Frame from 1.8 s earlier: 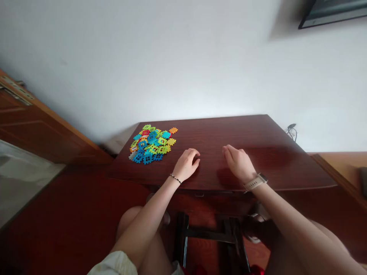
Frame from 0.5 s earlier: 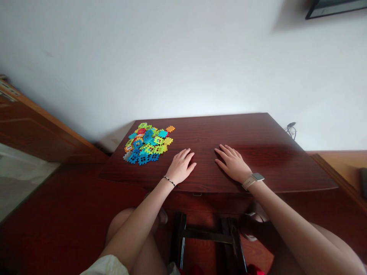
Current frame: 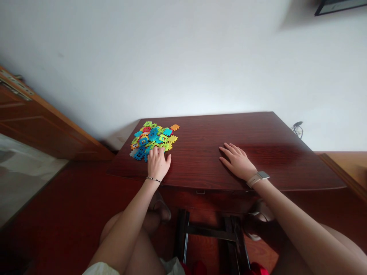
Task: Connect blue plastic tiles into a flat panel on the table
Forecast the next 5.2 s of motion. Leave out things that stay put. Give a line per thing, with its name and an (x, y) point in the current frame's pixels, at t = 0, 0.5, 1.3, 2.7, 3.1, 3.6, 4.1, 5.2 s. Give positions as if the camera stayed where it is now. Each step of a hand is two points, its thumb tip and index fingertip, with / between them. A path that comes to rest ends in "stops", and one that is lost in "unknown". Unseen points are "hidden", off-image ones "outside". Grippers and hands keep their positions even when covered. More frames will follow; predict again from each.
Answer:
blue plastic tile: (159, 155) (160, 155) (166, 155) (208, 154) (209, 160) (209, 157) (209, 156) (209, 153)
left hand: (169, 155)/(165, 151) (164, 155)/(157, 153) (169, 156)/(161, 154) (206, 161)/(206, 146) (206, 163)/(207, 147) (205, 162)/(206, 153) (202, 158)/(204, 154) (204, 156)/(204, 154)
right hand: (221, 158)/(220, 148) (221, 157)/(220, 148) (221, 157)/(220, 148) (211, 162)/(210, 148) (215, 157)/(211, 154) (215, 158)/(213, 155) (215, 158)/(212, 152) (216, 154)/(215, 155)

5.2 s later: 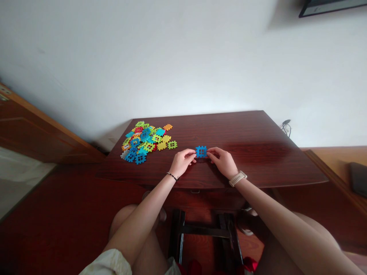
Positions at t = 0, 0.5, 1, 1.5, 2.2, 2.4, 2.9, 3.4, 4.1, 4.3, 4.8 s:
left hand: (196, 155)/(197, 154) (195, 154)/(196, 154) (195, 154)/(196, 154) (195, 154)/(195, 154) (196, 156)/(197, 156) (196, 157)/(196, 151) (198, 161)/(199, 147) stops
right hand: (208, 154)/(207, 154) (208, 154)/(205, 151) (208, 155)/(205, 150) (208, 155)/(205, 148) (206, 160)/(204, 146) (207, 158)/(204, 147) (207, 159)/(204, 147) (207, 162)/(205, 149) (206, 162)/(204, 153) (205, 161)/(205, 153) (207, 159)/(207, 152)

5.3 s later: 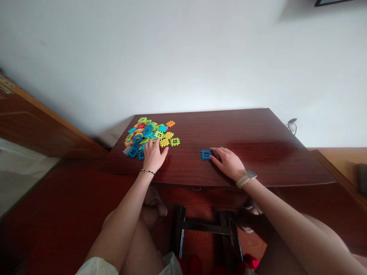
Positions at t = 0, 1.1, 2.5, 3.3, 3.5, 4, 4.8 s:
blue plastic tile: (142, 156) (154, 155) (177, 154) (186, 159) (188, 156) (192, 154) (198, 155)
left hand: (166, 148)/(161, 140) (157, 153)/(147, 148) (179, 156)/(181, 151) (188, 160)/(194, 159) (189, 159)/(193, 154) (191, 158)/(196, 147) (196, 159)/(202, 149)

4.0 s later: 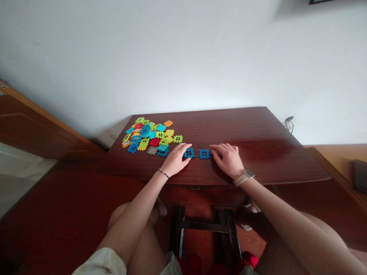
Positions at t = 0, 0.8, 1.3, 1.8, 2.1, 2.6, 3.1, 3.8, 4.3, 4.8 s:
blue plastic tile: (189, 154) (195, 155) (195, 155) (195, 156) (196, 154) stops
left hand: (189, 157)/(194, 146) (194, 159)/(199, 148) (194, 159)/(200, 151) (195, 160)/(200, 152) (195, 159)/(200, 157) (196, 159)/(201, 157) (195, 160)/(201, 158) (196, 159)/(201, 158) (196, 159)/(202, 158) (196, 159)/(204, 156)
right hand: (214, 152)/(210, 147) (208, 158)/(205, 147) (208, 158)/(204, 146) (208, 158)/(204, 148) (208, 158)/(203, 151) (208, 158)/(204, 155) stops

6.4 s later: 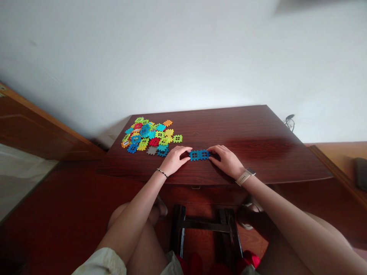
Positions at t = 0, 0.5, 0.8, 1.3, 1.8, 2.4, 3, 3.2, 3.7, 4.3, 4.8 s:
left hand: (189, 158)/(193, 150) (189, 157)/(193, 151) (190, 157)/(194, 148) (196, 157)/(199, 153) (199, 157)/(199, 158) (199, 157)/(197, 157) (199, 156)/(198, 151) (194, 152)/(194, 147) (192, 154)/(194, 147) (191, 155)/(194, 150) (191, 155)/(195, 150)
right hand: (210, 157)/(208, 153) (211, 157)/(209, 152) (213, 156)/(208, 146) (210, 157)/(205, 153) (208, 159)/(205, 160) (209, 157)/(208, 155) (210, 156)/(209, 150) (212, 154)/(210, 144) (212, 156)/(208, 145) (212, 155)/(209, 149) (213, 156)/(208, 149)

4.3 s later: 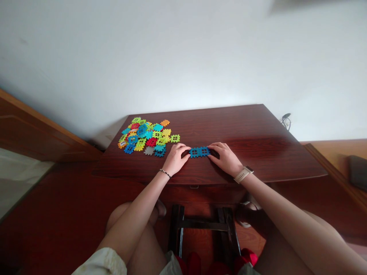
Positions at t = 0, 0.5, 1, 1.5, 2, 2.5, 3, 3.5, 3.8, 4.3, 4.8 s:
blue plastic tile: (160, 151) (160, 151) (158, 151) (169, 152) (181, 153) (182, 153) (180, 150) (182, 146) (182, 147) (185, 149) (185, 149)
left hand: (188, 154)/(192, 150) (189, 155)/(193, 150) (180, 154)/(180, 149) (186, 157)/(191, 153) (182, 156)/(184, 145) (184, 156)/(187, 145) (179, 147)/(178, 146) (180, 148)/(176, 144) (183, 149)/(182, 143) (185, 151)/(184, 143) (186, 152)/(184, 143)

